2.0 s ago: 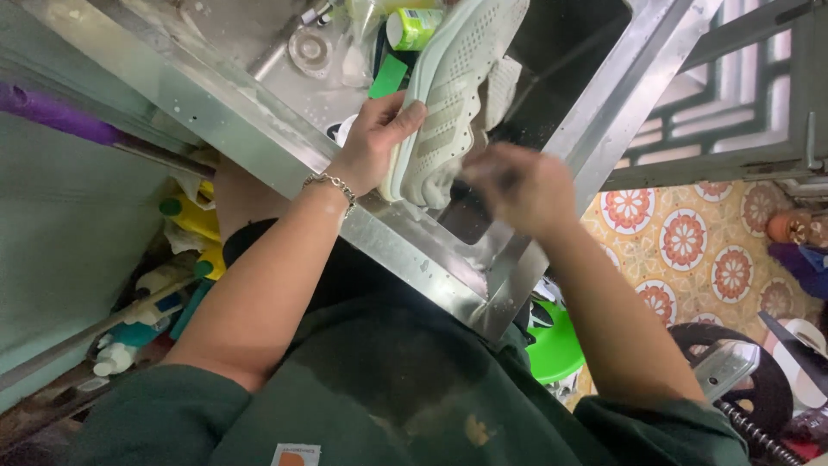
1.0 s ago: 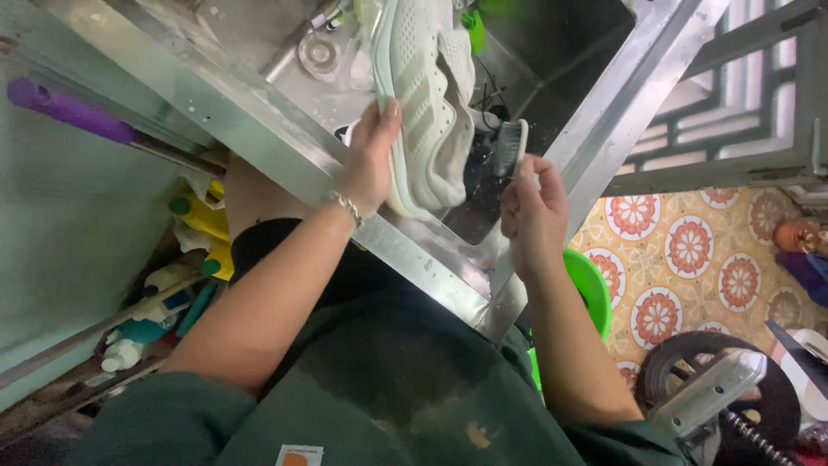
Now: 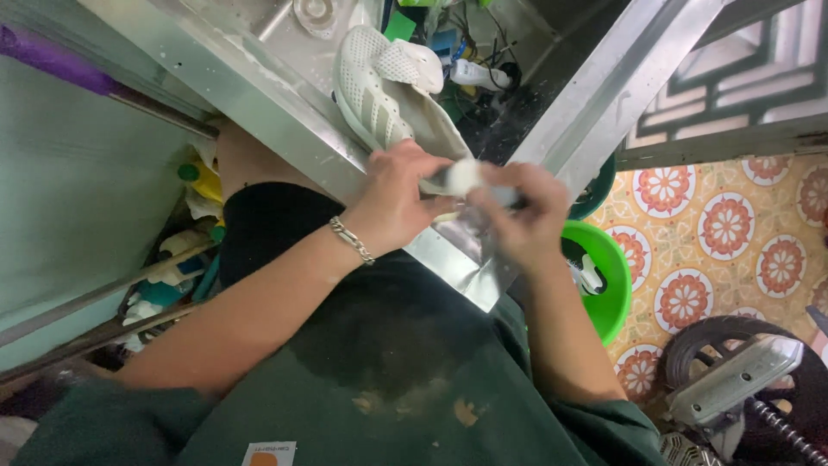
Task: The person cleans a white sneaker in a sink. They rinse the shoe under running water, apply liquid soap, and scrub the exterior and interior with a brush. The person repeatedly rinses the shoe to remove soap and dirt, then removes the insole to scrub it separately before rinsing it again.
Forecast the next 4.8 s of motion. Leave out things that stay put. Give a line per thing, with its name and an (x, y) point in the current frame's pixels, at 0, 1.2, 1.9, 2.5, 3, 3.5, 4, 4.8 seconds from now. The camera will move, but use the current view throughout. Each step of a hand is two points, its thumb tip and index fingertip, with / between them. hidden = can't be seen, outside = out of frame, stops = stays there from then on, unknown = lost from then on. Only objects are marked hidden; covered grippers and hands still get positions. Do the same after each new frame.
white mesh sneaker: (399, 114) (402, 111) (404, 112) (404, 109) (402, 109) (402, 109) (405, 110) (428, 143)
white-handled scrub brush: (471, 181) (466, 185) (465, 181) (457, 188) (455, 192) (452, 194) (456, 192) (471, 180)
left hand: (465, 209)/(456, 173) (467, 197)/(455, 184) (471, 199)/(449, 191) (464, 196)/(440, 197) (466, 202)/(447, 188) (461, 203)/(448, 184) (462, 200)/(450, 185) (435, 234)/(433, 180)
right hand: (463, 190)/(479, 173) (464, 179)/(477, 179) (475, 168)/(483, 167) (459, 177)/(469, 179) (466, 173)/(475, 181) (469, 177)/(476, 182) (479, 168)/(480, 175) (466, 182)/(480, 162)

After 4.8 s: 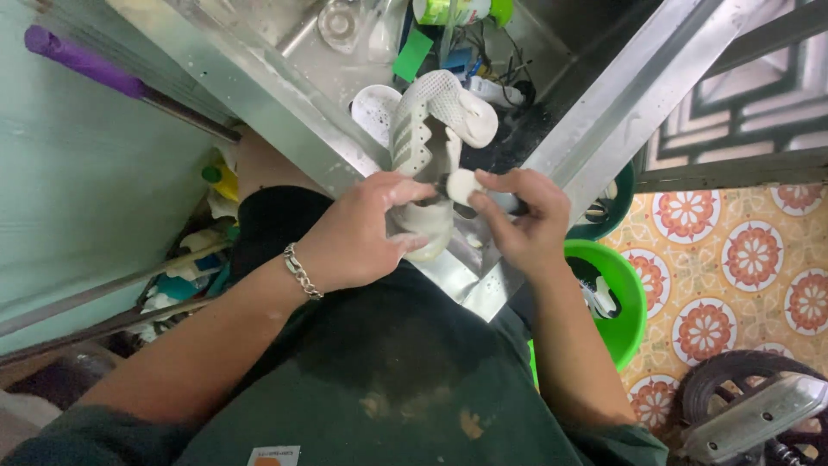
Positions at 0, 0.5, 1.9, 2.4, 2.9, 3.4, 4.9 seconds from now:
white mesh sneaker: (430, 153) (422, 148) (401, 171) (407, 180) (409, 178) stops
white-handled scrub brush: (471, 190) (449, 210) (535, 189) (528, 200) (531, 198) (507, 210) (476, 209)
left hand: (432, 242)/(434, 189) (446, 234)/(438, 203) (485, 221)/(495, 184) (482, 233)/(503, 195) (479, 224)/(503, 183) (483, 228)/(507, 187) (456, 213)/(482, 186)
right hand: (466, 192)/(480, 173) (456, 210)/(462, 204) (533, 198)/(543, 192) (518, 204)/(527, 205) (522, 207)/(530, 204) (510, 216)/(516, 217) (500, 203)/(507, 206)

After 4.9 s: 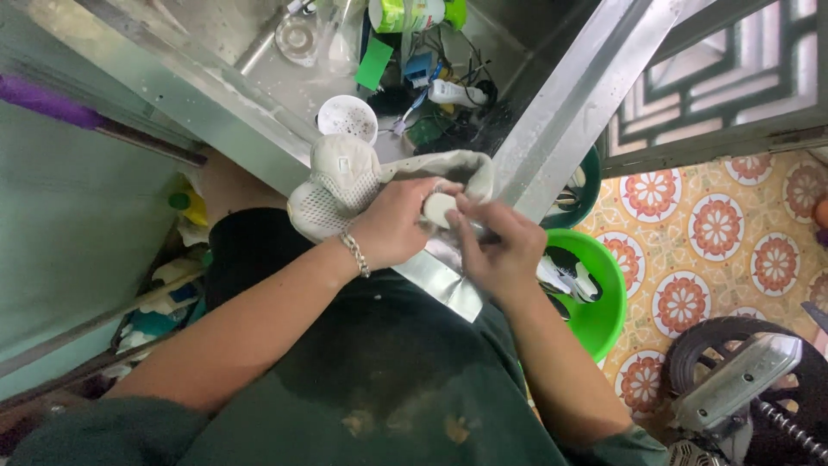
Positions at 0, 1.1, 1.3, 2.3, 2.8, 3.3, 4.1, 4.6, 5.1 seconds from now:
white mesh sneaker: (378, 184) (385, 76) (379, 66) (420, 80) (406, 74) (355, 66) (375, 158) (352, 150) (302, 107)
white-handled scrub brush: (448, 212) (478, 146) (442, 158) (411, 179) (449, 202) (479, 120) (451, 143) (415, 151) (380, 134)
left hand: (429, 218)/(452, 190) (366, 111)/(373, 109) (370, 101)/(370, 110) (395, 116)/(390, 93) (392, 107)/(384, 84) (323, 68)/(348, 82) (362, 190)/(348, 195) (383, 120)/(394, 135) (276, 95)/(294, 97)
right hand: (470, 204)/(477, 206) (454, 178)/(485, 127) (462, 180)/(465, 154) (420, 195)/(414, 184) (419, 141)/(405, 136) (478, 142)/(484, 134) (423, 175)/(422, 156) (394, 183)/(397, 149) (388, 148)/(386, 128)

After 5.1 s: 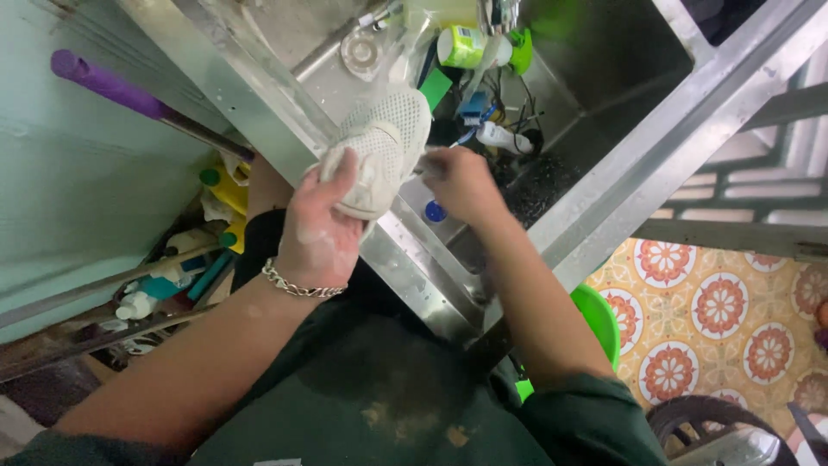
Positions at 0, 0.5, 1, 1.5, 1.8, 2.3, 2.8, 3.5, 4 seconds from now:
white mesh sneaker: (375, 155) (369, 163) (383, 202) (381, 210) (373, 215) (392, 219) (399, 220) (444, 191) (444, 183)
white-handled scrub brush: (427, 166) (465, 136) (444, 193) (455, 208) (443, 225) (460, 221) (514, 212) (501, 226) (464, 230)
left hand: (358, 146)/(367, 139) (381, 191)/(377, 148) (404, 234)/(434, 189) (384, 267)/(407, 252) (372, 274)/(392, 259) (412, 288)/(421, 279) (427, 286)/(435, 269) (433, 180)/(490, 177) (424, 167)/(475, 149)
right hand: (431, 181)/(434, 161) (473, 175)/(471, 135) (459, 211)/(468, 196) (478, 225)/(486, 213) (471, 239)/(475, 228) (484, 232)/(488, 224) (515, 239)/(519, 226) (500, 243)/(503, 234) (470, 246)/(479, 236)

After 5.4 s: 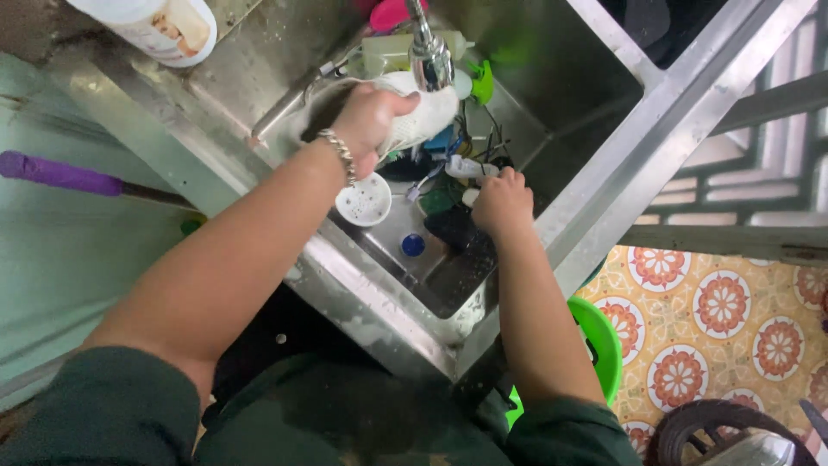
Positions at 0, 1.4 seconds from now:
white mesh sneaker: (388, 116) (430, 150)
white-handled scrub brush: (474, 197) (530, 115)
left hand: (422, 101)/(401, 94) (452, 135)/(443, 144)
right hand: (488, 199)/(486, 190) (535, 141)/(518, 147)

